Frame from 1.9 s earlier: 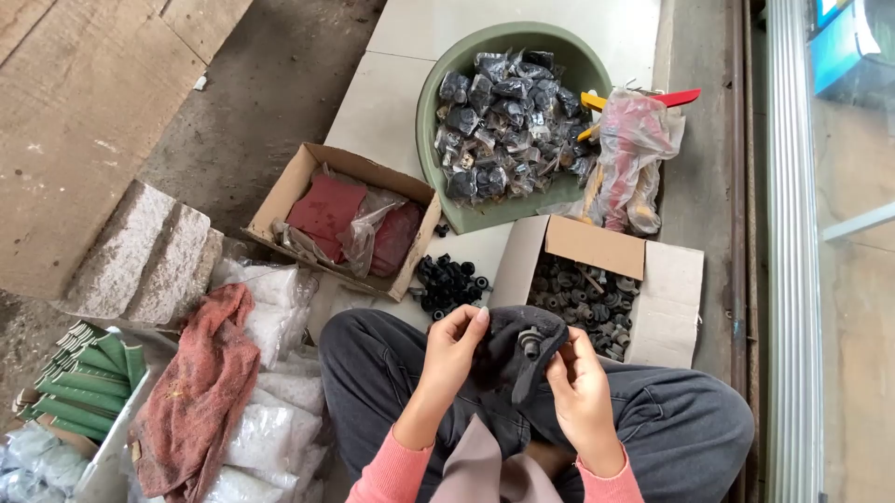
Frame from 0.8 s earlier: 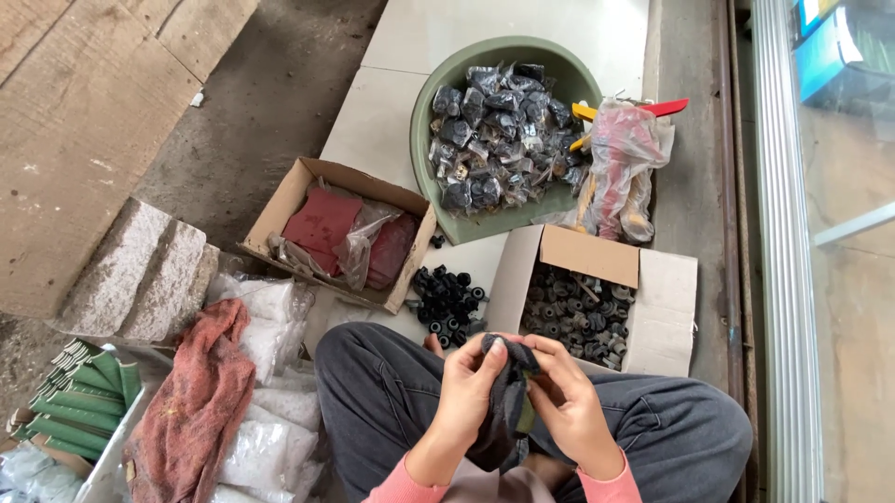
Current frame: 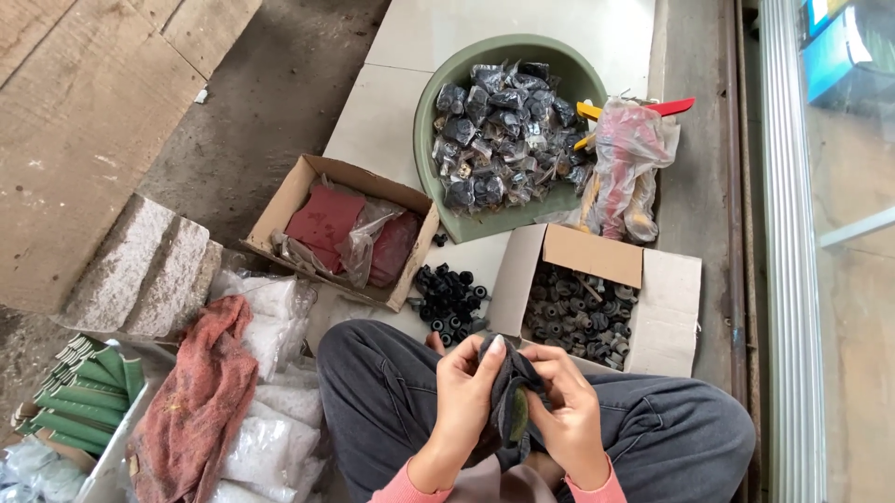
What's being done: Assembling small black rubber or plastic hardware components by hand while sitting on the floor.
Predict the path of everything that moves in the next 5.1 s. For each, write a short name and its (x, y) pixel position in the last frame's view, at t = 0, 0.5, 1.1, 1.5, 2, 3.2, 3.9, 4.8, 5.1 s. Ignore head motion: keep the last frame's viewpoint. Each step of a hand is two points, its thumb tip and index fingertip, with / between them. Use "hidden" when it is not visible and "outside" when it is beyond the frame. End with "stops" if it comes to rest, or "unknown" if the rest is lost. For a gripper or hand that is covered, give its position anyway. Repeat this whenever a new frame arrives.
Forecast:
dark gray and green cloth: (510, 395) (507, 394) (504, 391) (500, 383) (523, 371) (549, 377) (522, 388) (536, 376) (541, 386)
left hand: (501, 341)/(493, 370) (502, 355)/(491, 373) (480, 340)/(474, 321) (485, 334)/(479, 317) (525, 385)/(513, 364) (514, 382)/(507, 355) (518, 377)/(514, 354) (523, 378)/(516, 345) (524, 382)/(510, 356)
right hand: (520, 383)/(519, 381) (528, 382)/(518, 357) (515, 379)/(509, 356) (514, 393)/(511, 366) (550, 379)/(550, 379) (575, 383)/(572, 370) (546, 393)/(540, 374) (559, 386)/(549, 367) (559, 387)/(560, 369)

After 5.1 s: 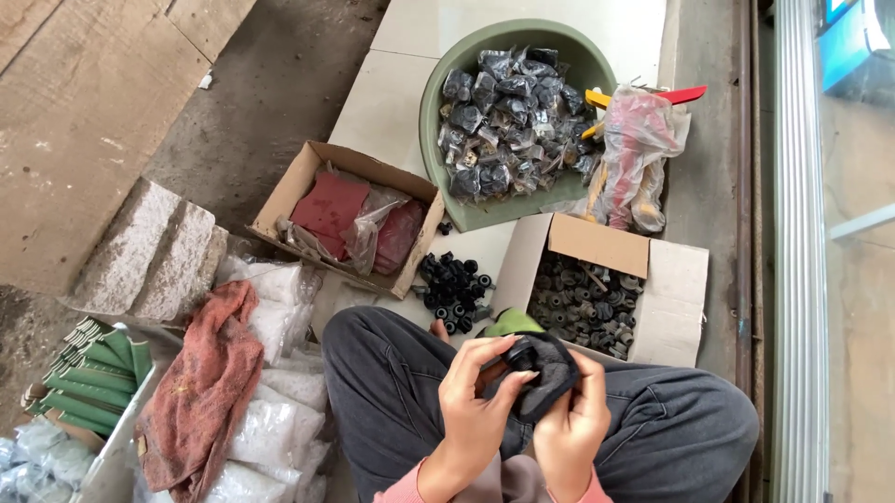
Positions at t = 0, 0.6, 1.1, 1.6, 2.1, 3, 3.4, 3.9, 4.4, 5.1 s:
left hand: (526, 367)/(512, 341) (529, 364)/(529, 328) (533, 366)/(520, 341) (528, 364)/(514, 332) (525, 364)/(503, 338) (517, 372)/(496, 346) (525, 371)/(489, 346) (513, 369)/(505, 345) (482, 350)/(504, 317) (520, 380)/(521, 374)
right hand: (560, 373)/(562, 355) (557, 373)/(562, 355) (566, 371)/(567, 353) (567, 367)/(563, 349) (560, 368)/(550, 348) (549, 367)/(539, 348) (568, 358)/(558, 348) (531, 371)/(523, 341) (560, 371)/(549, 362) (546, 384)/(553, 397)

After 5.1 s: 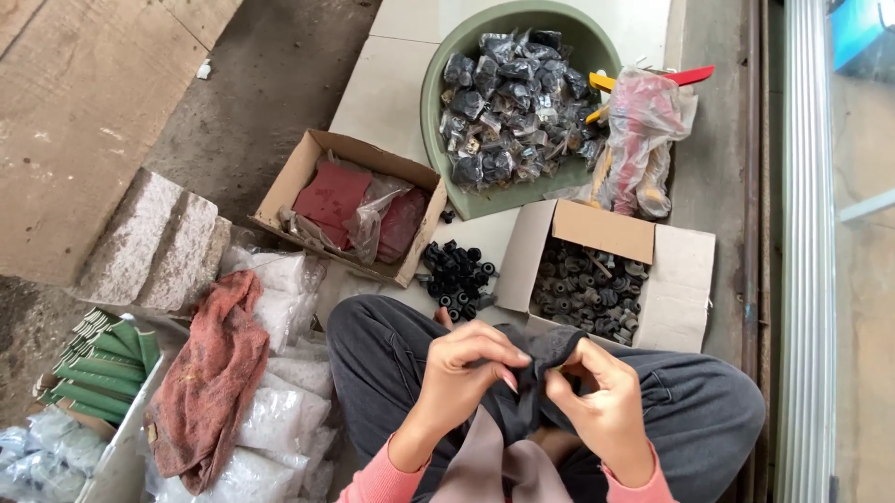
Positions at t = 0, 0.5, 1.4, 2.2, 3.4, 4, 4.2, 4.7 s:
dark gray and green cloth: (531, 366) (522, 345) (556, 352) (532, 353) (540, 372) (523, 354) (535, 365) (548, 356)
small black rubber bushing: hidden hidden (502, 364) (501, 358) (505, 335) (496, 330) (502, 330) (493, 330)
left hand: (525, 366)/(525, 360) (509, 356)/(512, 361) (502, 364)/(493, 356) (497, 357)/(500, 349) (496, 340)/(494, 344) (485, 334)/(487, 339) (491, 336)/(492, 338) (484, 332)/(481, 337)
right hand: (550, 370)/(558, 383) (534, 377)/(535, 362) (596, 366)/(587, 364) (537, 382)/(550, 359) (542, 385)/(559, 388) (537, 374)/(549, 373) (543, 386)/(560, 376) (553, 378)/(583, 344)

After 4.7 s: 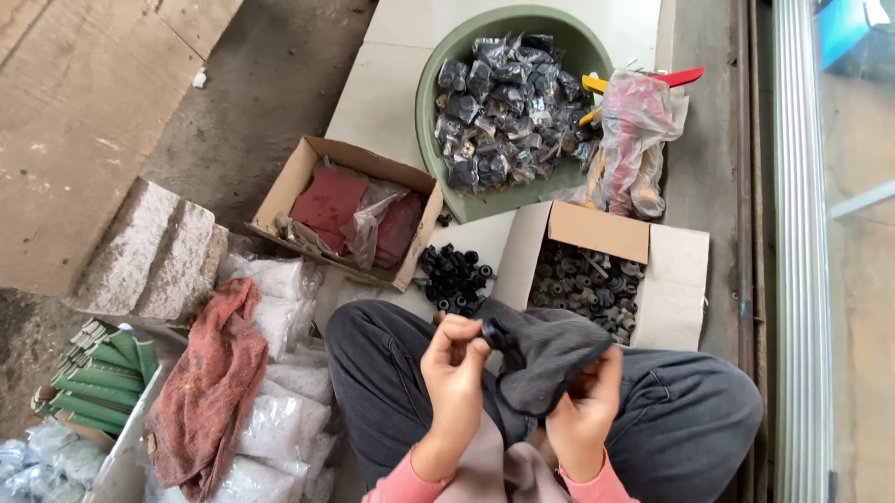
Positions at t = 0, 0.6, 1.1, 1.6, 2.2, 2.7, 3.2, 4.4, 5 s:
dark gray and green cloth: (545, 358) (535, 371) (556, 359) (542, 377) (554, 372) (532, 356) (546, 368) (522, 364) (569, 414)
small black rubber bushing: (491, 333) (504, 349) (505, 362) (528, 377) (535, 377) (539, 367) (543, 357) (525, 355) (562, 408)
left hand: (482, 335)/(479, 339) (495, 349)/(498, 363) (495, 356)/(493, 357) (516, 358)/(522, 374) (528, 369)/(529, 370) (507, 363)/(530, 360) (521, 359)/(500, 362) (499, 328)/(504, 333) (547, 412)/(549, 385)
right hand: (550, 379)/(580, 345) (534, 375)/(562, 360) (553, 368)/(562, 361) (542, 360)/(536, 364) (540, 364)/(547, 358) (546, 360)/(545, 337) (579, 347)/(571, 355) (544, 366)/(538, 334) (592, 389)/(591, 383)

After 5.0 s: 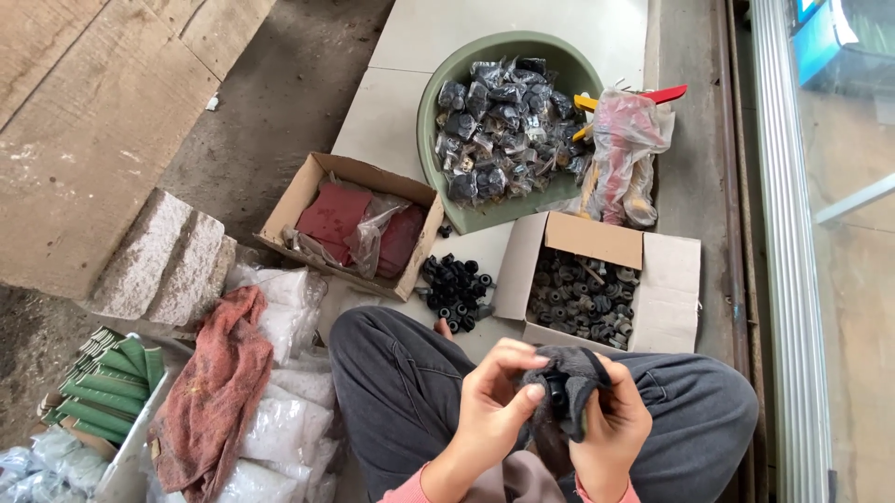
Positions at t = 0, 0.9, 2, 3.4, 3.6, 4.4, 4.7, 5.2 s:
dark gray and green cloth: (562, 395) (521, 488) (503, 381) (510, 335) (511, 336) (506, 375) (509, 374) (526, 351)
small black rubber bushing: (555, 390) (533, 464) (501, 355) hidden hidden hidden hidden hidden
left hand: (539, 387)/(542, 365) (500, 452)/(498, 465) (486, 353)/(494, 359) (582, 292)/(570, 283) (594, 289)/(578, 279) (549, 293)/(545, 271) (535, 302)/(529, 274) (550, 295)/(539, 275)
right hand: (585, 375)/(584, 369) (529, 473)/(534, 435) (521, 357)/(508, 357) (567, 328)/(562, 325) (608, 373)/(604, 368) (615, 398)/(615, 388) (637, 401)/(639, 388) (589, 295)/(596, 284)

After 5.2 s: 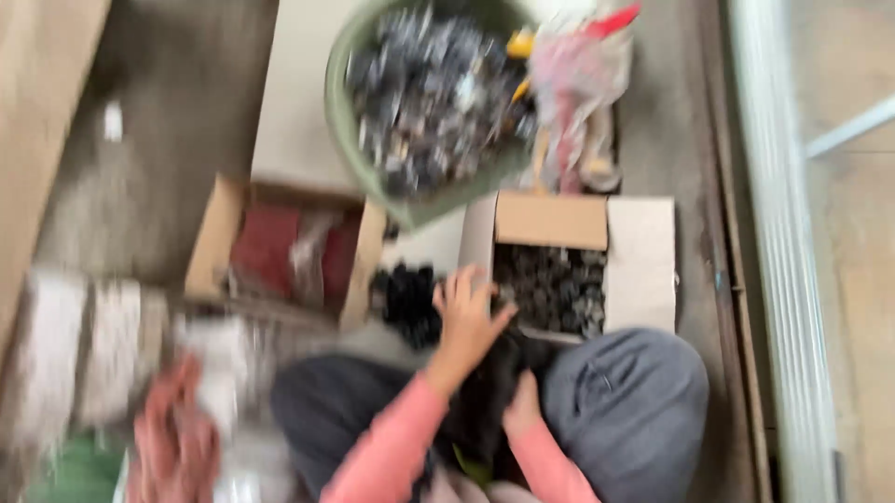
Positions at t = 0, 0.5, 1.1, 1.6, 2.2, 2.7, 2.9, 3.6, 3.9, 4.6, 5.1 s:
dark gray and green cloth: (492, 391) (512, 392) (509, 385) (511, 378) (509, 384) (507, 387) (503, 391) (501, 391) (498, 389) (500, 403) (506, 391)
small dusty rubber bushing: hidden (495, 302) (496, 301) (506, 299) (505, 313) (506, 308) (501, 319) (498, 325) (498, 323) (496, 319) (500, 326)
left hand: (510, 314)/(493, 294) (500, 314)/(488, 297) (503, 310)/(498, 300) (511, 305)/(508, 298) (515, 328)/(504, 313) (518, 323)/(511, 307) (507, 333)/(500, 314) (506, 333)/(501, 315) (502, 331)/(501, 315) (502, 334)/(492, 308) (505, 341)/(496, 313)
right hand: (550, 312)/(559, 293) (544, 328)/(542, 312) (526, 333)/(517, 319) (543, 323)/(537, 309) (536, 323)/(516, 317) (526, 328)/(523, 315) (530, 334)/(522, 325) (525, 337)/(519, 332) (519, 340)/(514, 328) (516, 336)/(511, 328) (545, 325)/(534, 324)

